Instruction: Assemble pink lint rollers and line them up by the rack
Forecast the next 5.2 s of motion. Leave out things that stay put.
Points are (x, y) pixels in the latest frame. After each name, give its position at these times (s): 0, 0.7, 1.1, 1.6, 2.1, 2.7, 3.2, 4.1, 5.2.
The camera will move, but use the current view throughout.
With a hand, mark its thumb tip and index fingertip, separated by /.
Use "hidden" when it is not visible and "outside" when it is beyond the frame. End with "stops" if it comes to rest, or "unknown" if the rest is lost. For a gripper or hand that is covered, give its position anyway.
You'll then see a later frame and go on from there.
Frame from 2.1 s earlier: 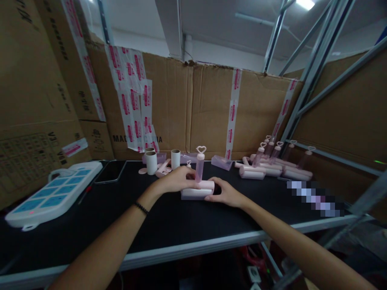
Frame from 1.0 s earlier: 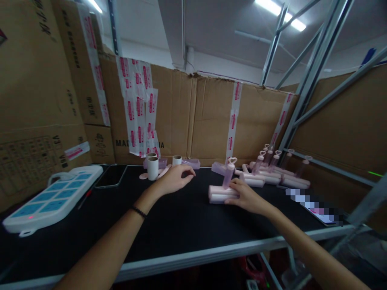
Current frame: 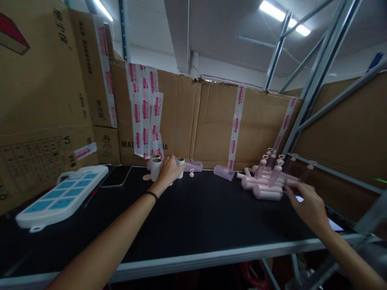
white adhesive roll: (180, 168) (177, 152) (165, 154) (188, 163) (197, 178) (199, 176) (197, 172) (195, 171) (176, 159)
round pink end plug: hidden hidden (171, 181) (198, 182) (208, 175) (206, 170) (203, 167) (202, 166) (167, 152)
left hand: (185, 163)/(178, 162) (173, 146)/(171, 148) (166, 144)/(167, 147) (195, 165)/(192, 159) (201, 184)/(202, 172) (205, 182)/(205, 168) (205, 176)/(206, 163) (201, 173)/(203, 162) (171, 150)/(168, 152)
right hand: (286, 189)/(287, 188) (199, 186)/(197, 181) (172, 188)/(170, 185) (197, 183)/(199, 182) (207, 180)/(208, 171) (206, 171)/(208, 168) (206, 169)/(202, 167) (201, 171)/(199, 163) (175, 182)/(177, 180)

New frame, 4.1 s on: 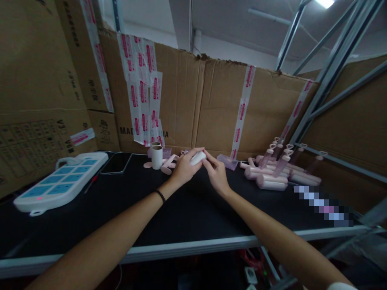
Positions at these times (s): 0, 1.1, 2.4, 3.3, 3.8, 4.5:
white adhesive roll: (197, 158) (176, 146) (190, 151) (191, 151) (176, 152) hidden
round pink end plug: (204, 154) (166, 138) (178, 145) (179, 145) hidden hidden
round pink end plug: hidden (176, 164) (203, 155) (203, 157) hidden hidden
left hand: (203, 161)/(205, 150) (171, 136)/(168, 139) (187, 145)/(179, 144) (189, 146)/(180, 144) (171, 139)/(179, 142) unknown
right hand: (204, 159)/(201, 151) (176, 170)/(178, 168) (200, 159)/(202, 153) (201, 154)/(196, 154) (225, 150)/(225, 150) (220, 159)/(225, 157)

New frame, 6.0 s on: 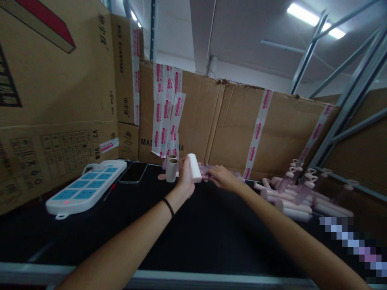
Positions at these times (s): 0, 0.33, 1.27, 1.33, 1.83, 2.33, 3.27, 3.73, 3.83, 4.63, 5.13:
white adhesive roll: (193, 168) (193, 168) (205, 166) (209, 168) (204, 165) (204, 166) (203, 167) (211, 174) (214, 175) (220, 177) (221, 176)
translucent purple roller cover: (239, 177) (239, 177) (233, 198) (231, 199) (217, 198) (216, 202) stops
pink roller frame: hidden hidden hidden hidden hidden (257, 182) (241, 163) (220, 179) (224, 180) (228, 183) (230, 181)
translucent purple handle tube: (206, 174) (207, 185) (213, 186) stops
right hand: (209, 178)/(207, 176) (209, 187)/(206, 182) (242, 194)/(239, 185) (241, 193)/(236, 184) (227, 208)/(226, 193) (251, 175)/(253, 173) (238, 149)/(233, 151) (222, 161)/(213, 163) (225, 162)/(216, 162) (231, 161)/(223, 162) (233, 161)/(225, 163)

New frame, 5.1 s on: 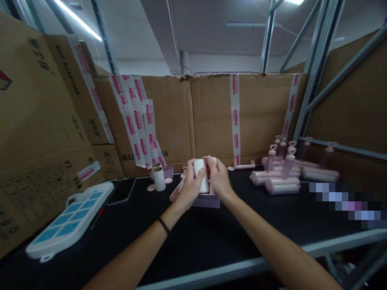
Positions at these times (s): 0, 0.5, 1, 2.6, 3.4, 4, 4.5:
white adhesive roll: (201, 175) (199, 177) (200, 177) (202, 171) (204, 193) (203, 196) (205, 197)
pink roller frame: (211, 178) (209, 180) (209, 180) (204, 162) (204, 185) (203, 188) (204, 189)
right hand: (209, 158)/(204, 161) (205, 159)/(201, 166) (206, 158)/(203, 166) (206, 171)/(202, 167) (206, 190)/(203, 184) (206, 197)/(202, 184) (214, 206)/(207, 182)

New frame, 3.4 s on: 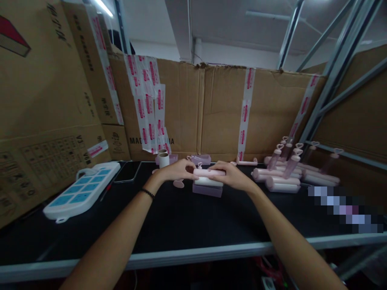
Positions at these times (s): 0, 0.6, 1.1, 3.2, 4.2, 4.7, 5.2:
white adhesive roll: (208, 180) (207, 183) (208, 184) hidden (183, 156) (183, 157) (172, 152)
pink roller frame: (209, 173) (207, 175) (208, 177) hidden (192, 154) (192, 155) (180, 149)
translucent purple handle tube: hidden hidden hidden (211, 153) (209, 156) (207, 155) (195, 142)
right hand: (210, 177)/(207, 172) (210, 184)/(206, 172) (216, 193)/(212, 170) (209, 157)/(211, 154) (210, 153)/(212, 154) (208, 154)/(210, 155) (208, 155)/(206, 149)

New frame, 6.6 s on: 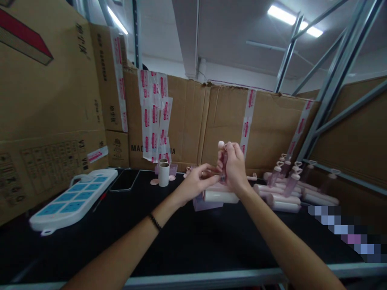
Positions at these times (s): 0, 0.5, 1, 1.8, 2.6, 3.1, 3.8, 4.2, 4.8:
white adhesive roll: (220, 197) (213, 207) (203, 218) (198, 220) (206, 191) (211, 194) (210, 203) (213, 203) (291, 215)
translucent purple roller cover: (207, 203) (207, 203) (207, 203) (207, 203) (207, 203) (207, 203) (212, 206) (214, 206) (291, 218)
pink roller frame: (220, 188) (219, 197) (212, 213) (207, 214) (208, 182) (213, 186) (211, 195) (214, 195) (292, 207)
translucent purple handle tube: (222, 165) (213, 171) (216, 176) (214, 178) (197, 163) (215, 171) (213, 178) (218, 181) (300, 194)
pink heart-shaped handle cap: (222, 146) (228, 155) (221, 164) (222, 167) (197, 145) (218, 155) (215, 163) (221, 166) (309, 181)
left hand: (222, 178)/(221, 176) (219, 182)/(218, 181) (221, 180)/(219, 180) (223, 180)/(223, 177) (205, 163)/(203, 164) (215, 173)/(214, 171) (211, 195)/(209, 193) (214, 195)/(212, 189) (216, 182)/(213, 181)
right hand: (228, 143)/(226, 149) (232, 150)/(230, 156) (220, 162)/(220, 164) (221, 163)/(215, 167) (208, 186)/(209, 167) (217, 192)/(213, 183) (217, 198)/(211, 189) (217, 212)/(214, 193) (298, 222)/(296, 204)

